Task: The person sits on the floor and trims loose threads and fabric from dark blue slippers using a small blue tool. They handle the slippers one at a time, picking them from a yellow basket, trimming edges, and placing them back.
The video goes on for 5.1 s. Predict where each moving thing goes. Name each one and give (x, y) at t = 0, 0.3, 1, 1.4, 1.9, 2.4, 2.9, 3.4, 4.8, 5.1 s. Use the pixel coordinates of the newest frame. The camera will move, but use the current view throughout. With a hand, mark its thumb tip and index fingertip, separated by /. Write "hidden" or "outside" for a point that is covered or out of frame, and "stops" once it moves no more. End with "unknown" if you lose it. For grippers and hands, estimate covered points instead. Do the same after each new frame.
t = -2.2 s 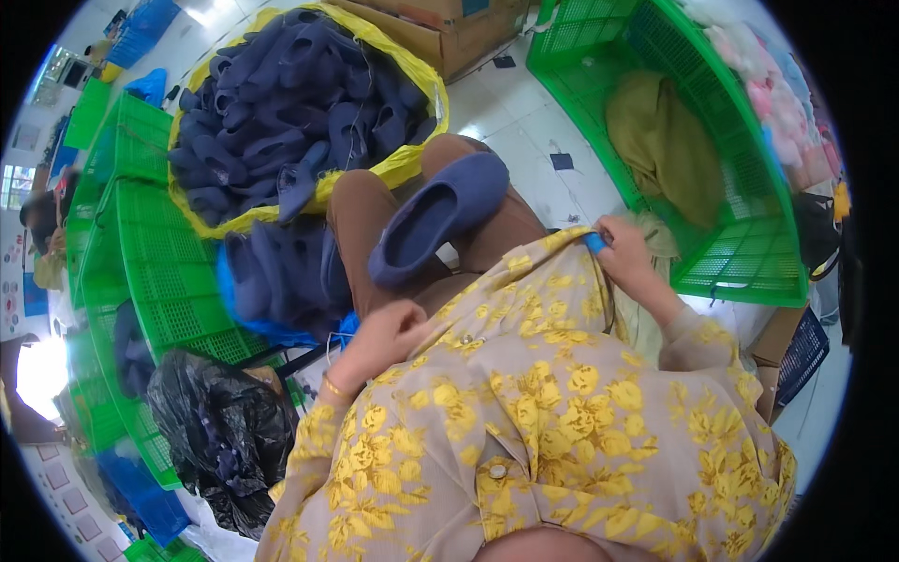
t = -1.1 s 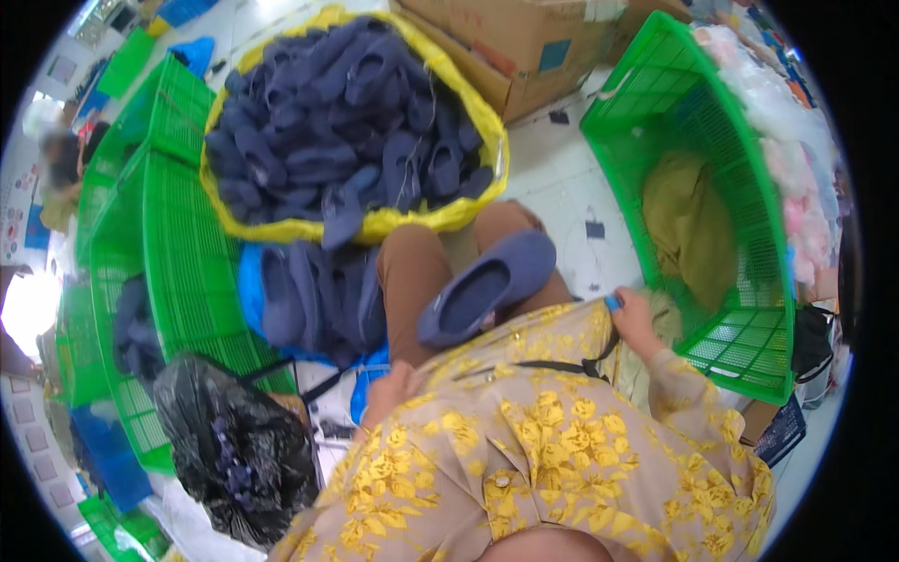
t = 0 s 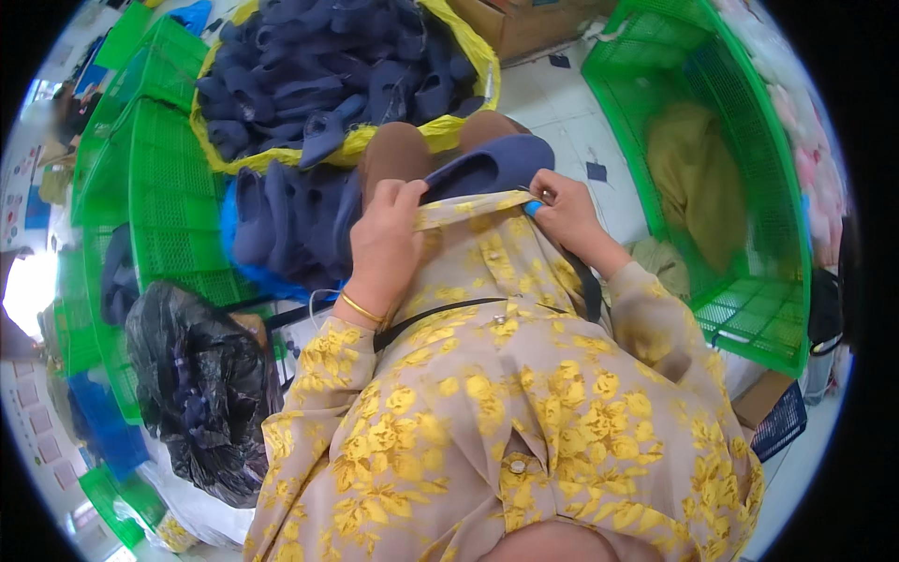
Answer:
bunch of dark blue fabric bows: (192, 398) (192, 398) (197, 364) (217, 397) (212, 359) (181, 394) (157, 436) (109, 455) (487, 233) (488, 249)
left hand: (422, 219)/(429, 204) (447, 234)/(446, 217) (200, 363)/(187, 363) (217, 392)/(213, 395) (220, 366)/(207, 356) (184, 398)/(175, 390) (158, 435)/(140, 422) (98, 454)/(85, 445) (478, 249)/(492, 227) (475, 280)/(499, 254)
right hand: (536, 200)/(541, 194) (532, 189)/(523, 173) (534, 179)/(524, 167) (537, 178)/(525, 166) (535, 179)/(524, 168) (534, 182)/(524, 174) (535, 180)/(527, 175) (529, 182)/(524, 180) (509, 201)/(501, 195) (514, 232)/(509, 219)

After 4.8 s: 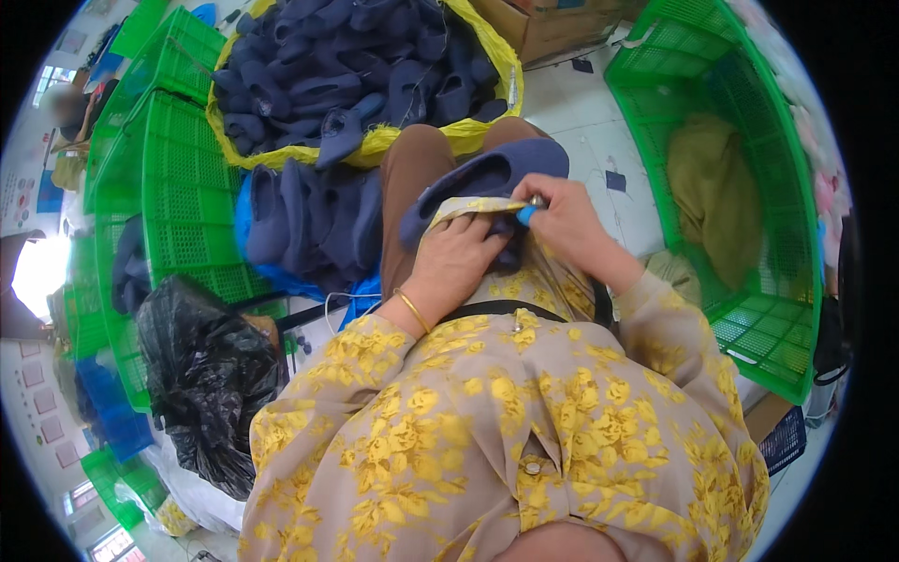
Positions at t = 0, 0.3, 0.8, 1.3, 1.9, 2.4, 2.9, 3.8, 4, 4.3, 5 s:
dark blue slipper: (482, 183) (482, 183) (500, 183) (481, 163) (481, 163) (481, 163) (481, 163) (481, 163) (481, 163) (481, 163) (471, 174)
black thread snips: hidden hidden (591, 207) (592, 196) (589, 196) (570, 192) (581, 240) (617, 201) (623, 194) (631, 185) (578, 182)
bunch of dark blue fabric bows: (506, 244) (505, 265) (498, 247) stops
dark blue bow with silver center: hidden hidden hidden hidden hidden hidden hidden hidden hidden (488, 201) (524, 173)
left hand: (496, 259)/(511, 237) (491, 292)/(517, 267) (441, 200)/(442, 184) (488, 187)/(486, 174) (501, 177)/(507, 190) (535, 216)/(534, 211) (539, 226)/(546, 215) (466, 209)/(472, 211) (474, 233)/(480, 220) (483, 213)/(482, 203) (484, 207)/(479, 189)
right hand: (529, 212)/(521, 205) (533, 243)/(528, 230) (576, 198)/(576, 186) (575, 183)/(569, 168) (589, 167)/(567, 166) (555, 188)/(556, 172) (554, 248)/(532, 250) (745, 161)/(732, 141) (800, 204)/(796, 202) (610, 184)/(607, 171) (539, 180)/(540, 176)

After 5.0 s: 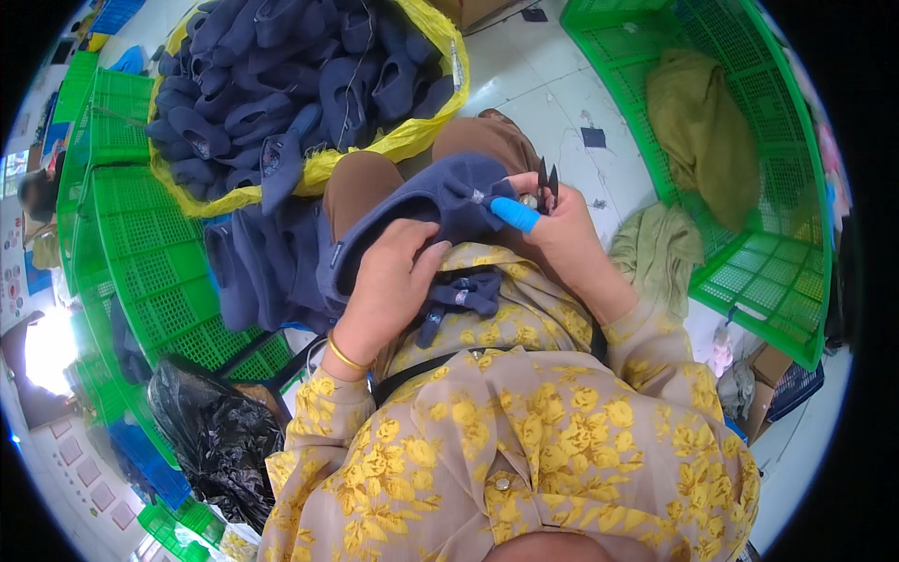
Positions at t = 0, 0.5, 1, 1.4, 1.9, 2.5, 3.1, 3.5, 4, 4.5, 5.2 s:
black thread snips: (546, 194) (534, 242) (544, 275) (548, 282) (546, 304) (537, 319) (539, 324) (535, 323) (526, 312) (516, 303) (522, 306)
dark blue bow with silver center: (479, 195) (448, 247) (456, 290) (458, 298) (458, 315) (462, 323) (472, 341) (477, 343) (476, 336) (463, 309) (465, 305)
left hand: (439, 246)/(430, 224) (439, 252)/(442, 231) (449, 290)/(450, 268) (444, 297)/(450, 281) (446, 310)/(451, 304) (451, 316)/(462, 309) (469, 339)/(473, 328) (475, 342)/(480, 328) (468, 333)/(472, 318) (464, 311)/(467, 298) (468, 308)/(468, 304)
right hand: (498, 203)/(499, 193) (505, 264)/(493, 235) (540, 291)/(493, 267) (547, 297)/(493, 277) (543, 318)/(493, 301) (543, 324)/(498, 316) (528, 349)/(488, 334) (525, 351)/(495, 338) (510, 336)/(495, 322) (489, 324)/(478, 300) (508, 302)/(496, 286)

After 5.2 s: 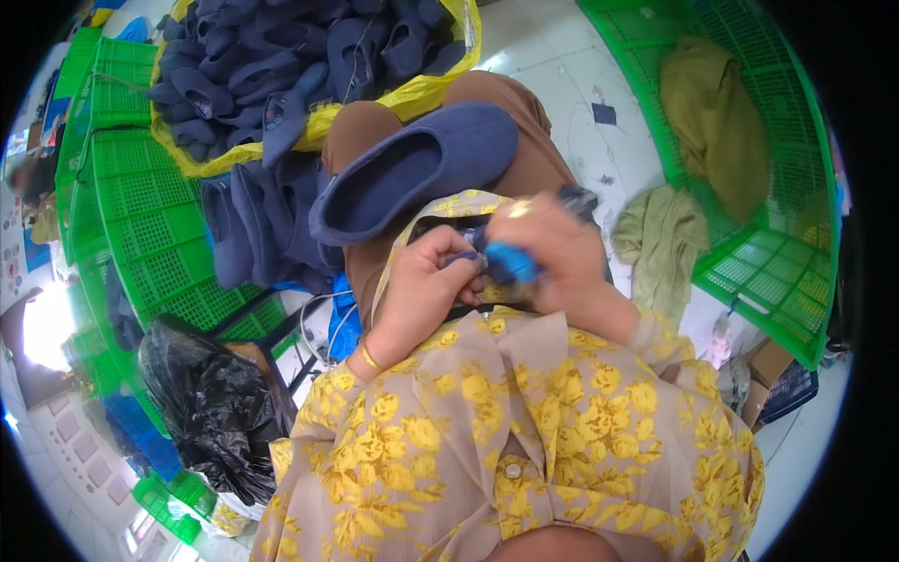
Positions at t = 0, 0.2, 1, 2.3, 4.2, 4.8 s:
black thread snips: (534, 253) (629, 152) (546, 161) (512, 170) (512, 188) (508, 163)
dark blue bow with silver center: (471, 259) (486, 249) (504, 138) (477, 158) (456, 176) (460, 179)
left hand: (473, 262)/(474, 257) (475, 247)/(477, 245) (430, 151)/(436, 152) (471, 146)/(468, 168) (450, 172)/(461, 163) (459, 178)/(470, 164)
right hand: (518, 251)/(508, 227) (618, 134)/(597, 131) (519, 159)/(516, 150) (495, 175)/(487, 161) (493, 195)/(489, 176) (483, 163)/(477, 143)

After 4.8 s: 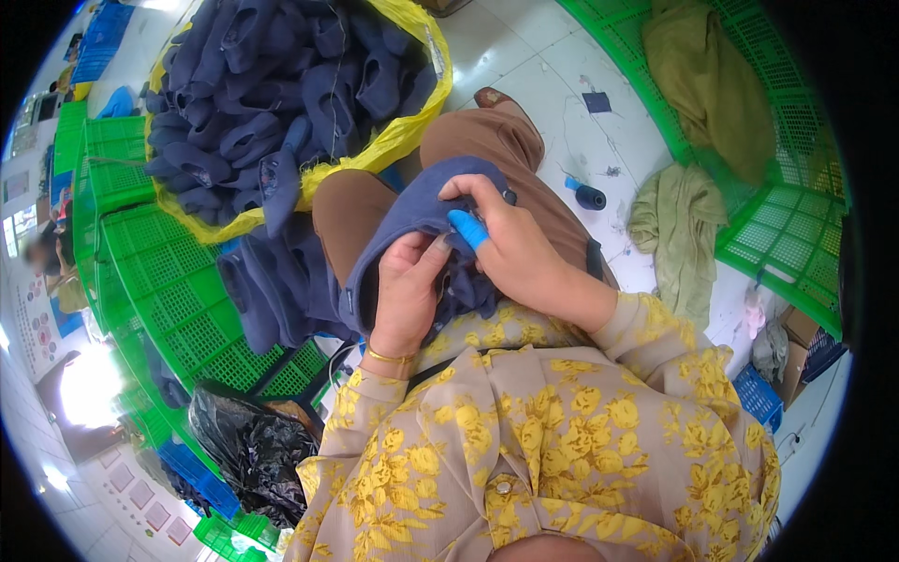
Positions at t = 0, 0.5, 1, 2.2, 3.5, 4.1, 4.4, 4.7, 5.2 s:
dark blue slipper: (417, 225) (412, 227) (415, 224) (416, 228) (407, 230) (399, 234) (399, 234) (396, 235) (386, 230)
black thread snips: (489, 214) (522, 131) (527, 178) (479, 233) (482, 188) (458, 201) (466, 210) (458, 215) (470, 137)
dark blue bow with silver center: (447, 236) (453, 230) (450, 234) (454, 235) (463, 218) (452, 224) (448, 232) (439, 229) (423, 224)
left hand: (444, 238)/(455, 217) (450, 232)/(459, 230) (446, 231)/(453, 232) (451, 236)/(444, 233) (448, 224)/(460, 217) (448, 225)/(457, 221) (445, 225)/(457, 216) (445, 226)/(456, 213) (428, 209)/(433, 214)
right hand: (463, 220)/(455, 199) (485, 127)/(476, 116) (492, 181)/(483, 174) (491, 239)/(488, 233) (489, 197)/(470, 190) (462, 212)/(437, 181) (474, 205)/(444, 203) (463, 228)/(437, 229) (398, 172)/(386, 160)

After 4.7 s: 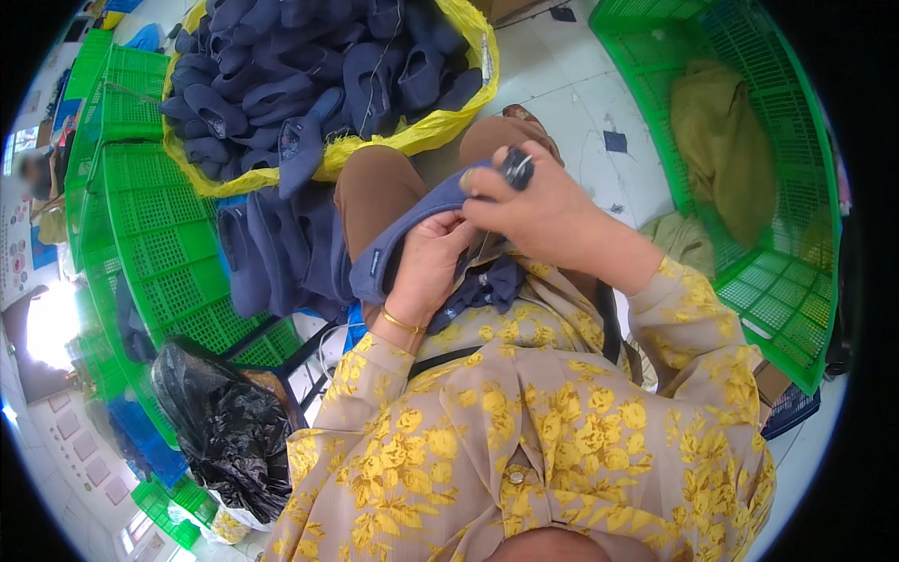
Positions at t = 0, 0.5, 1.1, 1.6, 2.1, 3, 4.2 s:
dark blue slipper: (427, 216) (431, 206) (382, 223) (389, 227) (388, 224) (393, 226) (397, 225)
black thread snips: (499, 208) (566, 133) (559, 189) (471, 242) (480, 270) (472, 269) (473, 275)
dark blue bow with silver center: (475, 219) (469, 208) (427, 278) (430, 291) (432, 299) stops
left hand: (477, 218)/(489, 209) (480, 194)/(479, 201) (425, 278)/(412, 251) (424, 300)/(413, 285) (423, 306)/(414, 294) stops
right hand: (500, 222)/(478, 217) (494, 144)/(482, 131) (505, 209)/(495, 199) (454, 264)/(445, 258) (499, 278)/(453, 281) (488, 274)/(442, 283) (486, 278)/(445, 289)

